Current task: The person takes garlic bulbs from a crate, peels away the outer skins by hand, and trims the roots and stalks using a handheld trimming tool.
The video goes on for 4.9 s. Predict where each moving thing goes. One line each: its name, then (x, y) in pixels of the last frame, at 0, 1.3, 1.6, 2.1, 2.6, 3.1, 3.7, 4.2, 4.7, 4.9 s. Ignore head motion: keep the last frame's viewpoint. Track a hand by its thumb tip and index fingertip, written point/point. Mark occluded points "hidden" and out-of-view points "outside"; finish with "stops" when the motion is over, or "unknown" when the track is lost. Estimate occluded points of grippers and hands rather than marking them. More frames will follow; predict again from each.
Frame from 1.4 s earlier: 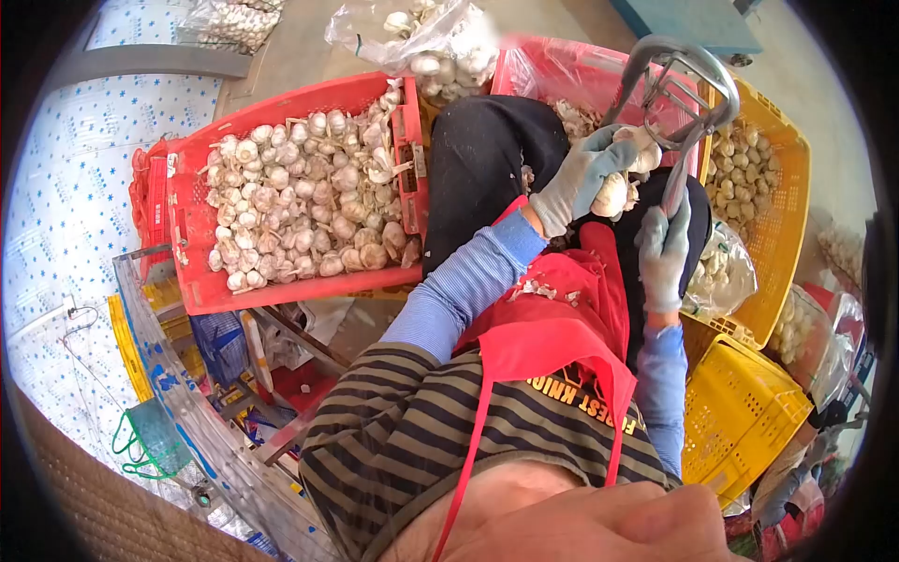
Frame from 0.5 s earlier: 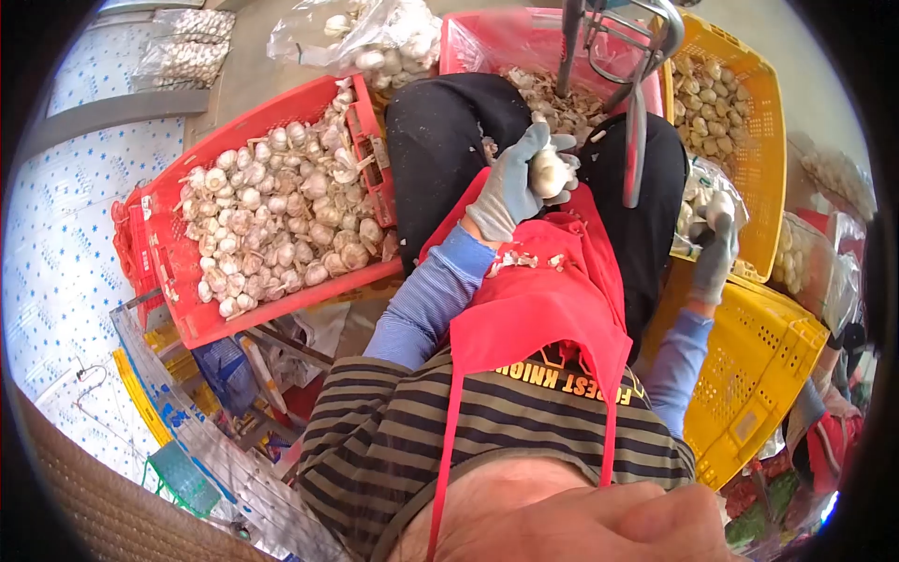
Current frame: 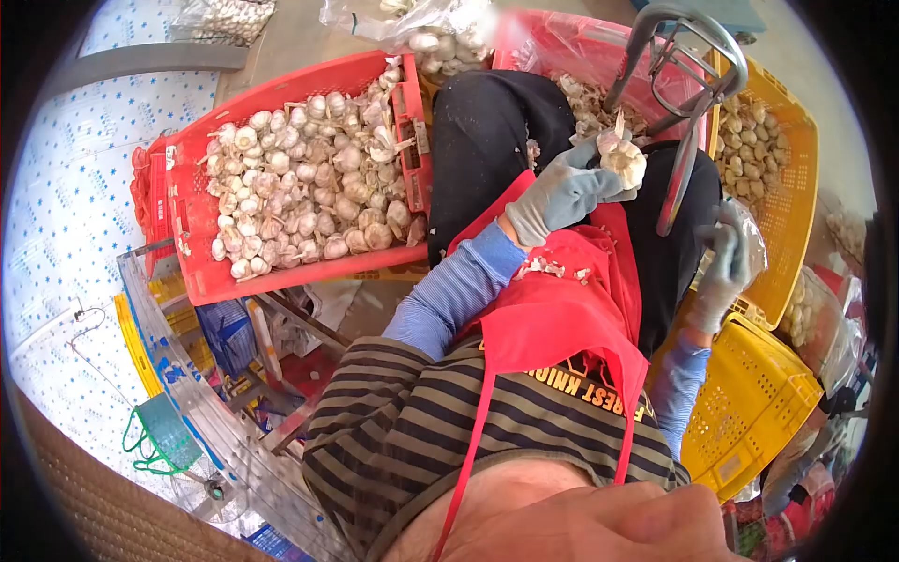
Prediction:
metal trimming tool with red handle: (698, 108) (711, 82) (713, 82) (714, 81) (713, 76) (714, 85) (716, 81) (714, 85) (697, 109) (697, 109)
garlic bulb: (622, 164) (659, 127) (661, 126) (665, 123) (664, 130) (661, 122) (669, 125) (666, 125) (647, 154) (656, 169)
left hand: (616, 176)/(628, 143) (662, 138)/(666, 115) (659, 122)/(664, 121) (660, 105)/(669, 117) (645, 106)/(666, 114) (638, 94)/(657, 110) (653, 110)/(665, 113) (643, 99)/(663, 118) (637, 155)/(647, 127) (639, 168)/(630, 173)
right hand: (726, 229)/(722, 208) (685, 191)/(676, 171) (682, 194)/(678, 173) (684, 191)/(678, 169) (694, 192)/(681, 175) (673, 194)/(678, 175) (682, 192)/(676, 177) (680, 189)/(667, 175) (654, 192)/(663, 140) (646, 190)/(670, 148)

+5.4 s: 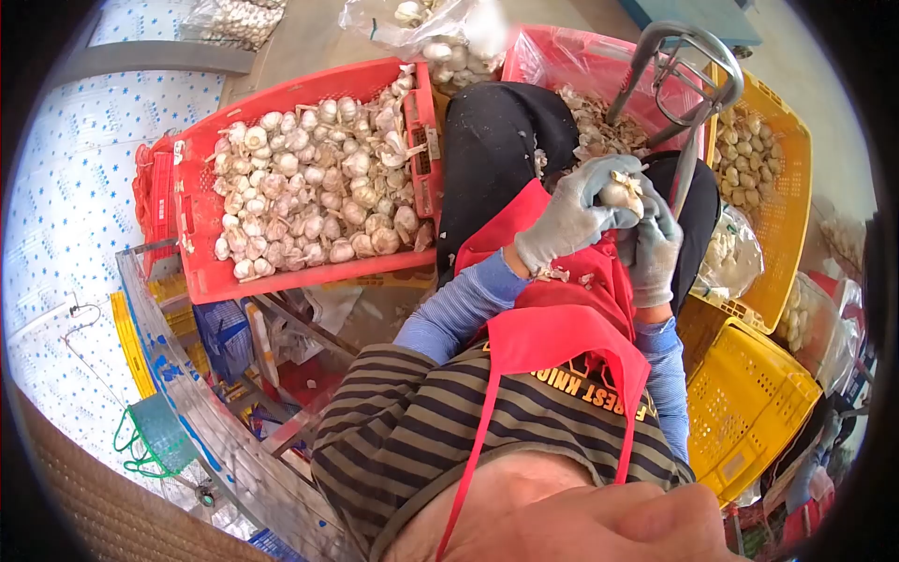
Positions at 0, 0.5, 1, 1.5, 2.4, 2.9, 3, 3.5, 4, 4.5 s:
garlic bulb: (621, 194) (599, 196) (613, 224) hidden hidden hidden hidden hidden hidden hidden
garlic bulb: hidden hidden hidden hidden hidden (517, 186) (575, 200) (645, 182) (618, 151) (645, 126)
garlic bulb: hidden hidden hidden hidden hidden (507, 229) (553, 239) (612, 215) (601, 194) (627, 162)
left hand: (632, 224)/(630, 158) (613, 232)/(615, 175) (595, 191)/(607, 191) (376, 139)/(363, 127) (371, 175)/(351, 178) (516, 178)/(533, 168) (572, 186)/(582, 188) (636, 190)/(637, 179) (634, 167)/(628, 150) (654, 146)/(648, 115)
right hand: (649, 200)/(636, 180) (690, 181)/(687, 161) (622, 226)/(619, 197) (773, 308)/(773, 293) (596, 255)/(585, 242) (603, 224)/(597, 181) (580, 235)/(597, 180) (646, 200)/(653, 171) (687, 182)/(713, 153) (683, 184)/(713, 156)

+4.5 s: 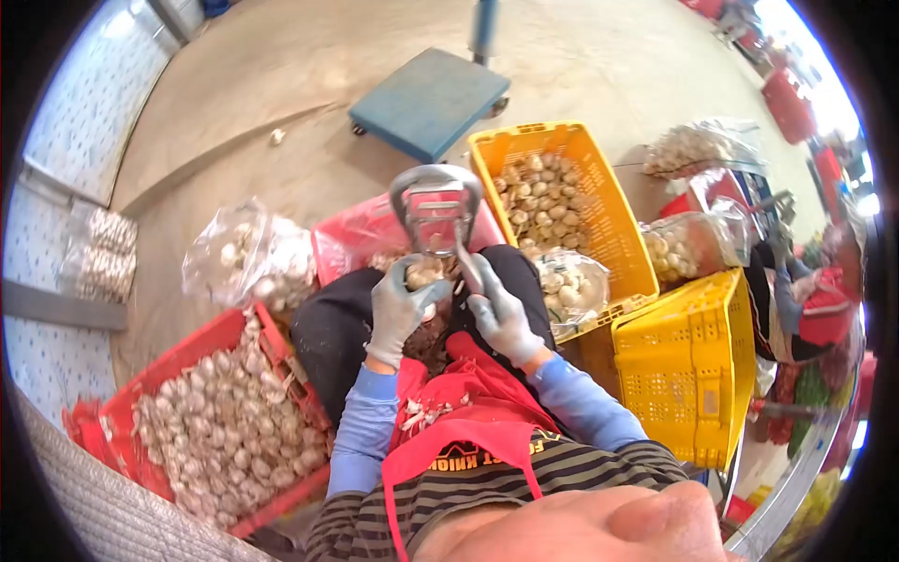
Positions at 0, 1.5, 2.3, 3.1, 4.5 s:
metal trimming tool with red handle: (458, 236) (452, 246) (450, 215) (459, 214) (451, 212)
garlic bulb: (424, 274) (462, 316) (426, 279) (432, 264) (433, 268)
garlic bulb: (427, 311) (435, 378) (435, 322) (442, 306) (415, 302)
left hand: (438, 284)/(423, 263) (448, 348)/(420, 296) (445, 293)/(425, 260) (449, 276)/(430, 253) (416, 256)/(443, 254)
right hand: (475, 295)/(482, 257) (480, 312)/(457, 302) (472, 291)/(462, 278) (466, 280)/(465, 283) (469, 289)/(460, 294)

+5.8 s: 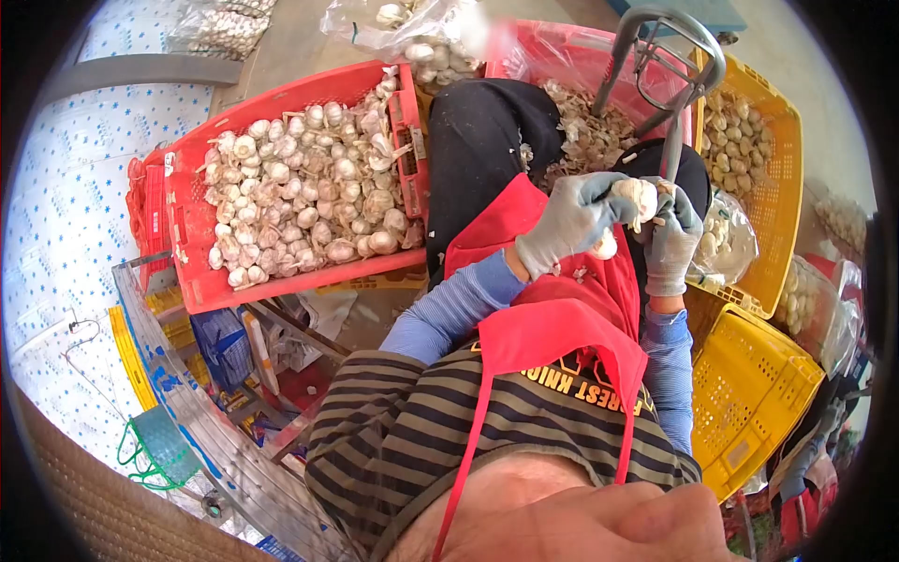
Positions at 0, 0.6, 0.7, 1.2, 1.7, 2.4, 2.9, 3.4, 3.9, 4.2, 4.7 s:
metal trimming tool with red handle: (678, 103) (678, 103) (678, 103) (678, 103) (678, 103) (688, 88) (684, 95) (683, 94) (683, 94) (691, 84) (690, 82)
garlic bulb: (635, 200) (649, 203) (674, 213) hidden hidden hidden hidden hidden hidden hidden hidden
garlic bulb: (603, 244) (584, 211) (568, 190) (596, 162) (598, 182) (603, 133) (630, 128) (629, 177) (622, 146) (637, 123) (653, 114)
left hand: (627, 198)/(635, 189) (607, 192)/(615, 165) (570, 150)/(584, 142) (578, 148)/(605, 139) (609, 165)/(616, 171) (581, 115)/(607, 117) (624, 101)/(634, 121) (617, 148)/(634, 153) (626, 161)/(632, 127) (641, 131)/(643, 97) (643, 97)/(656, 113)
right hand: (660, 192)/(652, 179) (660, 223)/(632, 185) (705, 231)/(652, 190) (713, 226)/(703, 207) (617, 190)/(617, 174) (664, 179)/(683, 144) (656, 171)/(677, 139) (635, 188)/(640, 149) (693, 175)/(714, 146) (669, 183)/(669, 155) (671, 177)/(658, 165)

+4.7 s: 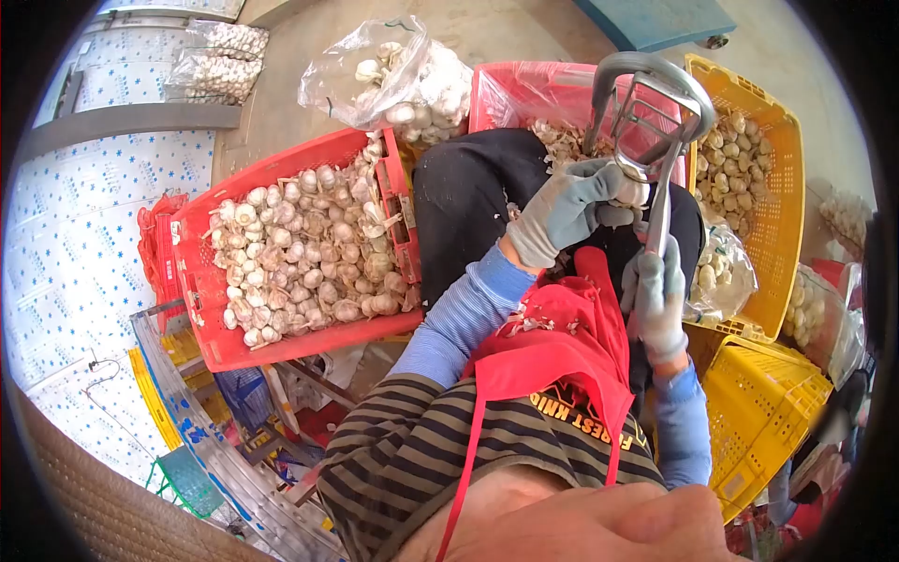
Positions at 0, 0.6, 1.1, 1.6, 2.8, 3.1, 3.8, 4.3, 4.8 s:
metal trimming tool with red handle: (673, 143) (661, 166) (661, 166) (661, 166) (661, 166) (661, 166) (661, 166) (669, 146) (662, 161)
garlic bulb: (631, 188) (633, 237) hidden hidden hidden hidden hidden hidden hidden
garlic bulb: hidden hidden hidden hidden (332, 241) (398, 246) (572, 213) (603, 182) (586, 241)
left hand: (619, 173)/(635, 184) (612, 224)/(618, 228) (392, 220)/(380, 192) (357, 240)/(330, 236) (312, 243)/(319, 233) (365, 228)/(398, 220) (573, 233)/(578, 202) (617, 209)/(608, 168) (596, 276)/(592, 215)
right hand: (649, 254)/(639, 237) (628, 261)/(657, 215) (734, 285)/(730, 279) (748, 298)/(743, 280) (668, 272)/(665, 254) (591, 278)/(585, 247) (646, 237)/(661, 203) (644, 236)/(654, 198) (614, 246)/(608, 223)

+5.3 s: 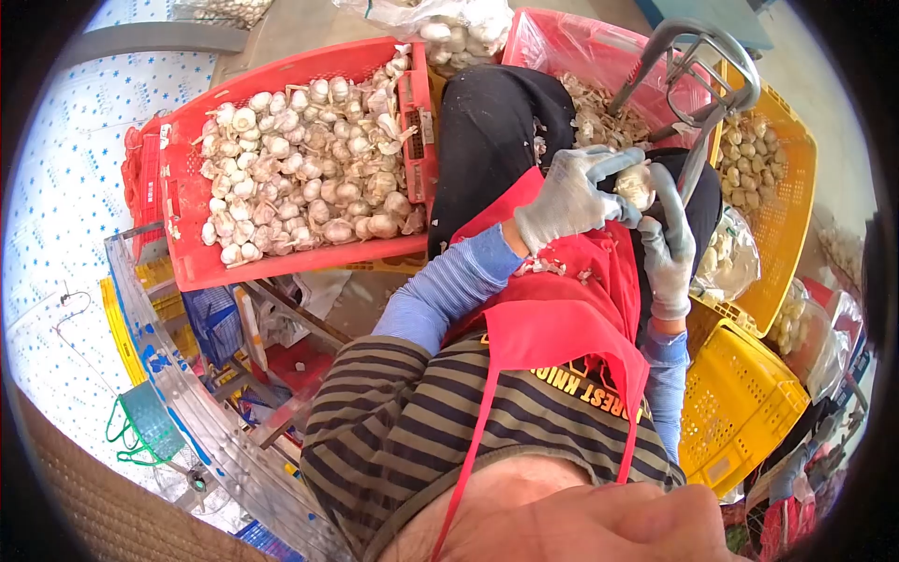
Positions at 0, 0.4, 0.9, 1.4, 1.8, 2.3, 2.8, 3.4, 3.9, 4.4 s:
metal trimming tool with red handle: (714, 114) (714, 114) (714, 114) (714, 114) (714, 114) (724, 111) (731, 96) (716, 113) (710, 124) (710, 124)
garlic bulb: (635, 185) (649, 204) (632, 208) (643, 202) (628, 200) (651, 145) (675, 126) (678, 121) (660, 190) hidden
left hand: (635, 202)/(638, 164) (647, 205)/(642, 176) (609, 172)/(617, 169) (612, 265)/(621, 263) (622, 230)/(631, 170) (655, 147)/(659, 126) (676, 114)/(685, 118) (679, 115)/(684, 123) (671, 200)/(672, 173) (342, 142)/(336, 131)
right hand: (635, 224)/(661, 172) (630, 216)/(662, 174) (608, 227)/(649, 177) (648, 214)/(647, 184) (645, 212)/(619, 211) (694, 217)/(684, 190) (692, 221)/(688, 195) (673, 189)/(675, 173) (658, 213)/(677, 170) (760, 303)/(760, 292)

